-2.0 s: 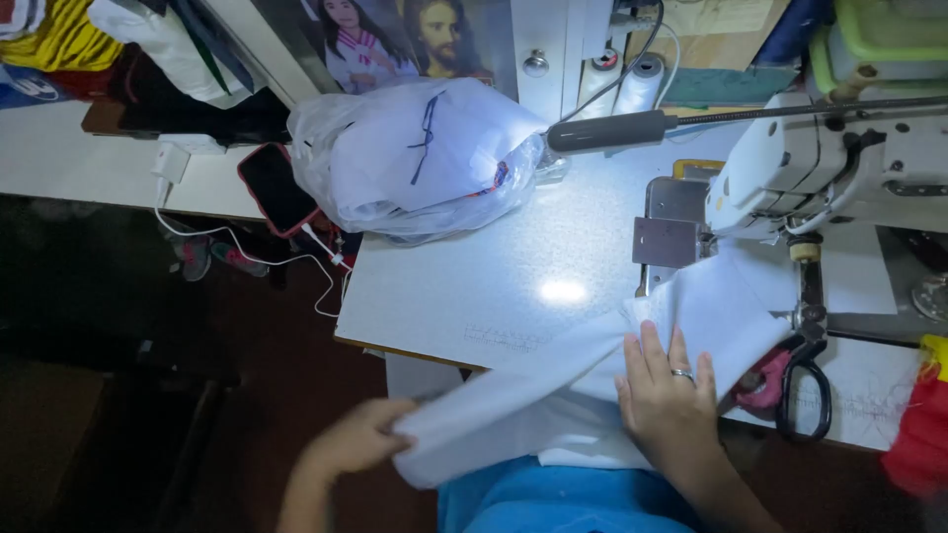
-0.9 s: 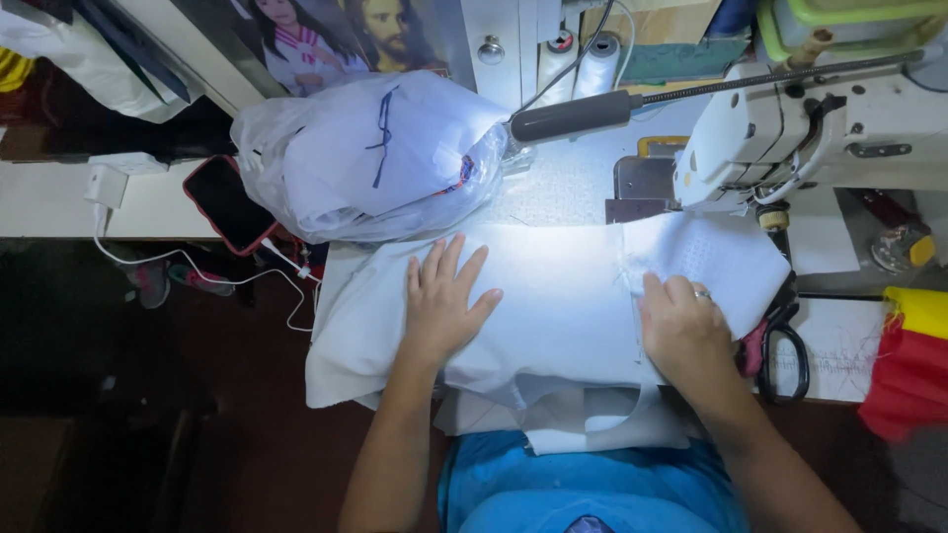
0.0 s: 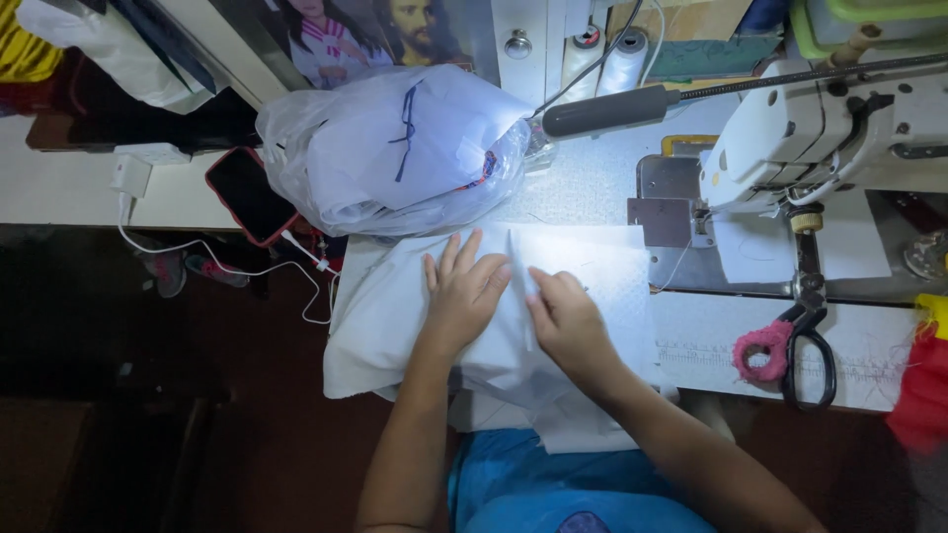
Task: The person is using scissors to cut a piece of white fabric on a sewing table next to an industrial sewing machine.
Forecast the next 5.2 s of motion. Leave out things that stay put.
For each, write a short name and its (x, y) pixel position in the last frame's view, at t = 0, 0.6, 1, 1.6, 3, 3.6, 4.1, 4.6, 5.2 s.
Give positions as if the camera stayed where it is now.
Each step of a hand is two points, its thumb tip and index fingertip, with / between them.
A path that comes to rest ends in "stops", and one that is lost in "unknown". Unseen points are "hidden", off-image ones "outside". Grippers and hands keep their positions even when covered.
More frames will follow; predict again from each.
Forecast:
large white fabric: (474, 333) (436, 320) (424, 322) (406, 322) (418, 315) stops
small white square fabric piece: (521, 281) (561, 300) (563, 308) (561, 299) (570, 291) (578, 292) (578, 289) (578, 290) (577, 301)
left hand: (511, 269)/(508, 262) (502, 275)/(492, 288) (512, 271)/(504, 267) (507, 269)/(495, 271) (501, 261)/(502, 271) (504, 270)/(500, 274) (502, 266)/(503, 270) (495, 269)/(499, 262) (524, 272)/(505, 254)
right hand: (533, 295)/(530, 273) (693, 301)/(687, 272) (657, 285)/(657, 271) (613, 257)/(616, 248) (625, 240)/(620, 233) (639, 223)/(635, 223) (630, 232)/(627, 222) (640, 242)/(631, 233) (645, 255)/(635, 261)

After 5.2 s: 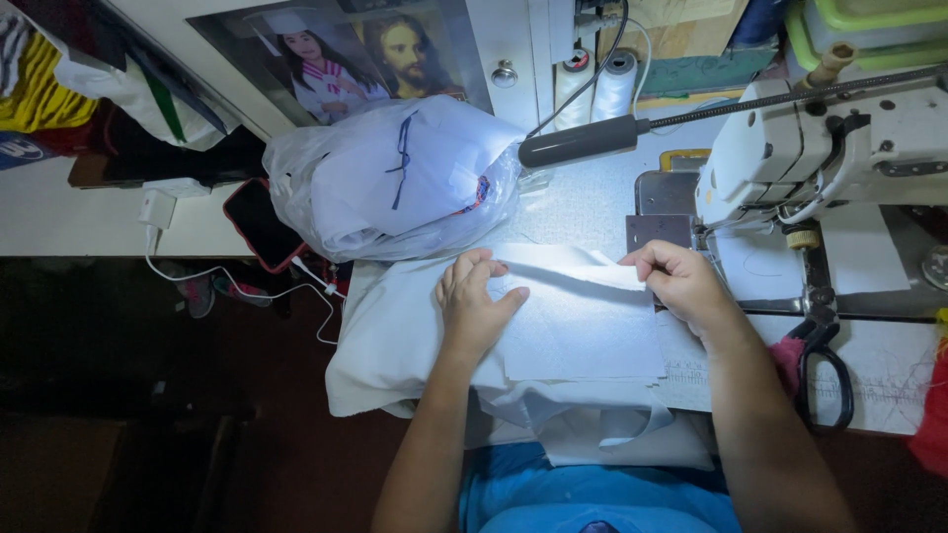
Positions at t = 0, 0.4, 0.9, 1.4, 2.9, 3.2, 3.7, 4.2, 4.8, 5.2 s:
large white fabric: (418, 338) (415, 337) (418, 340) (419, 342) (496, 355) (498, 357) (496, 364) (501, 354) (489, 363) (478, 367)
small white square fabric piece: (578, 323) (575, 322) (580, 329) (568, 338) (556, 331) (557, 330) (559, 333) (563, 331) (565, 333) (544, 332)
scissors with pink and black handles: (813, 338) (813, 338) (813, 338) (813, 338) (813, 338) (813, 338) (808, 376) (897, 467) (801, 349) (808, 342)
left hand: (524, 295)/(505, 277) (525, 294)/(513, 278) (516, 310)/(509, 317) (509, 308)/(502, 316) (499, 281)/(499, 282) (501, 286)/(503, 289) (502, 285)/(503, 287) (503, 285)/(505, 287) (493, 285)/(500, 281) (485, 283)/(488, 279)
right hand: (645, 276)/(634, 283) (641, 290)/(640, 298) (571, 257)/(570, 257) (532, 264)/(529, 256) (849, 222)/(848, 225) (834, 295)/(859, 280) (832, 327)/(864, 272) (891, 464)/(926, 411) (800, 313)/(813, 266) (620, 374)/(610, 354)

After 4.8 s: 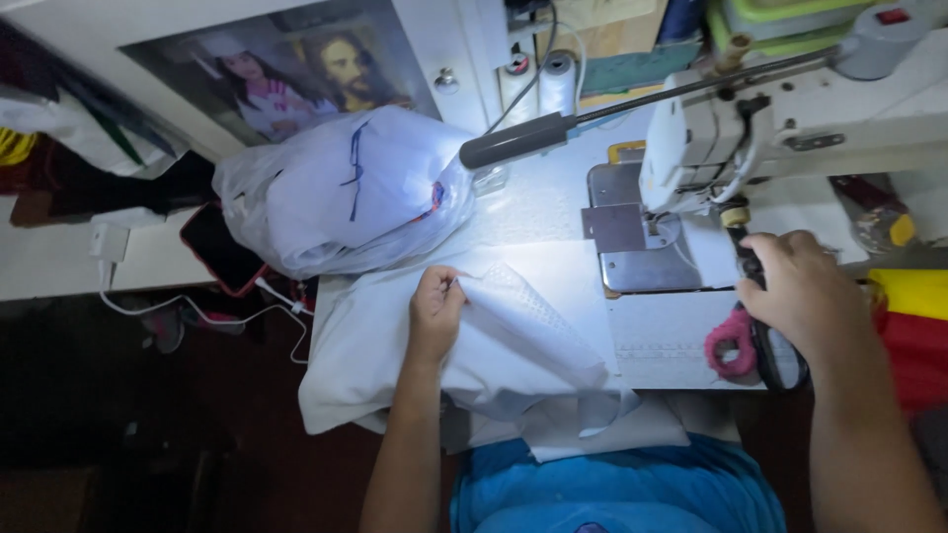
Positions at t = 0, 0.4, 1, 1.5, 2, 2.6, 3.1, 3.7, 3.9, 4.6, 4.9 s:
large white fabric: (459, 363) (447, 367) (389, 356) (388, 351) (392, 350) (432, 366) (429, 362) (431, 361) (434, 358) (443, 366) (441, 367)
small white square fabric piece: (530, 326) (509, 326) (520, 338) (532, 334) (549, 324) (525, 298) (524, 299) (525, 297) (523, 296) (516, 296) (513, 306)
left hand: (457, 285)/(464, 281) (448, 284)/(450, 279) (443, 274)/(451, 284) (490, 294)/(472, 272) (489, 303)/(487, 287) (476, 295)/(474, 271) (480, 288)/(466, 278) (479, 291)/(468, 282) (479, 290)/(470, 281) (461, 293)/(457, 253) (449, 255)/(470, 243)
right hand: (745, 285)/(752, 240) (586, 360)/(574, 341) (550, 402)/(553, 378) (578, 324)/(586, 303) (614, 295)/(610, 268) (587, 270)/(573, 245) (584, 277)/(574, 246) (609, 248)/(604, 235) (569, 267)/(561, 256) (568, 333)/(583, 300) (574, 323)/(578, 307)

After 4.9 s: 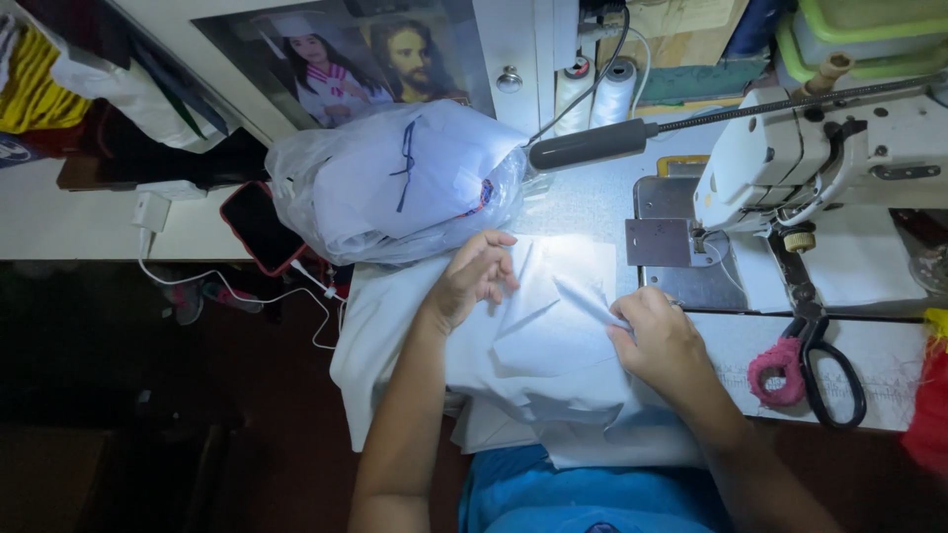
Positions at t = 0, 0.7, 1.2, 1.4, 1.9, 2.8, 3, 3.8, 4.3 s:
large white fabric: (474, 363) (480, 352) (530, 385) (512, 421) (514, 390) (496, 352) (499, 350) (478, 348) (481, 350)
small white square fabric piece: (551, 308) (551, 298) (538, 311) (543, 323) (578, 288) (630, 254) (636, 250) (583, 307) (585, 306)
left hand: (494, 252)/(513, 241) (513, 275)/(547, 252) (500, 318)/(490, 283) (507, 321)/(510, 304) (468, 398)/(430, 372) (541, 289)/(541, 248) (535, 308)/(531, 259) (526, 304)/(511, 285) (529, 278)/(519, 277)
right hand: (612, 331)/(616, 315) (616, 340)/(632, 308) (632, 387)/(630, 348) (552, 371)/(552, 317) (557, 342)/(554, 287) (593, 300)/(594, 268) (611, 288)/(610, 271) (669, 317)/(661, 312) (643, 340)/(662, 357)

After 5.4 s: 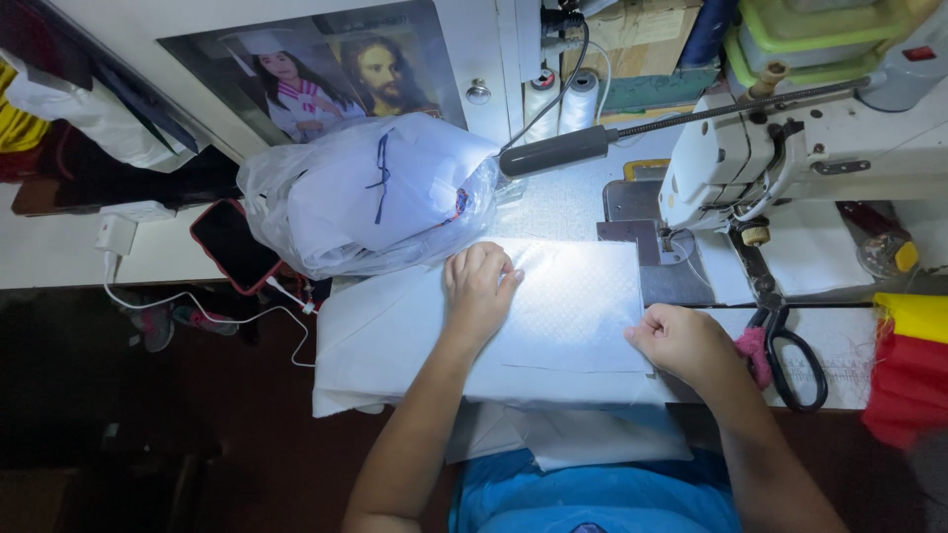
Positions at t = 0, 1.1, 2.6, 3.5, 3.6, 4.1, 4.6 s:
large white fabric: (430, 333) (431, 334) (430, 333) (411, 340) stops
left hand: (519, 275)/(507, 277) (523, 274)/(512, 277) (526, 276)/(508, 263) (510, 322)/(484, 289) (509, 335)/(480, 299) (514, 343)/(510, 310) (510, 344)/(510, 309)
right hand: (636, 333)/(644, 346) (644, 326)/(649, 338) (649, 322)/(650, 334) (533, 349)/(538, 292) (532, 352)/(537, 292) (533, 350)/(538, 293) (749, 361)/(769, 340)

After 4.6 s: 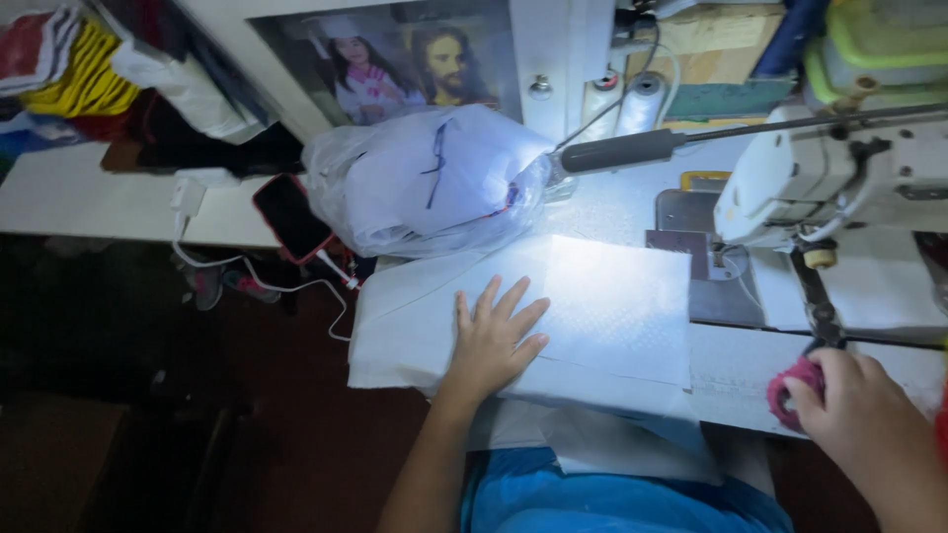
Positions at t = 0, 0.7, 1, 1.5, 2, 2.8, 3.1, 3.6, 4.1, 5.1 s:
large white fabric: (444, 329) (427, 337) (439, 332) (449, 323) (453, 322) (454, 320) (455, 319) (450, 320) stops
scissors with pink and black handles: (818, 348) (815, 390) (829, 345) (839, 412) (869, 395) (852, 462) (864, 452) (822, 431) (795, 419) (787, 427)
left hand: (543, 338)/(547, 304) (543, 340)/(542, 302) (539, 343)/(541, 309) (540, 337)/(543, 305) (543, 339)/(545, 305) (538, 337)/(544, 305) (543, 353)/(543, 311) (550, 366)/(542, 309) (544, 366)/(537, 309) (540, 367)/(537, 310)
right hand: (792, 386)/(817, 367) (755, 349)/(777, 336) (827, 410)/(854, 408) (850, 486)/(868, 484) (869, 469)/(901, 456) outside (947, 532)/outside (873, 488)/(900, 474) (842, 471)/(847, 458) (819, 482)/(848, 472)

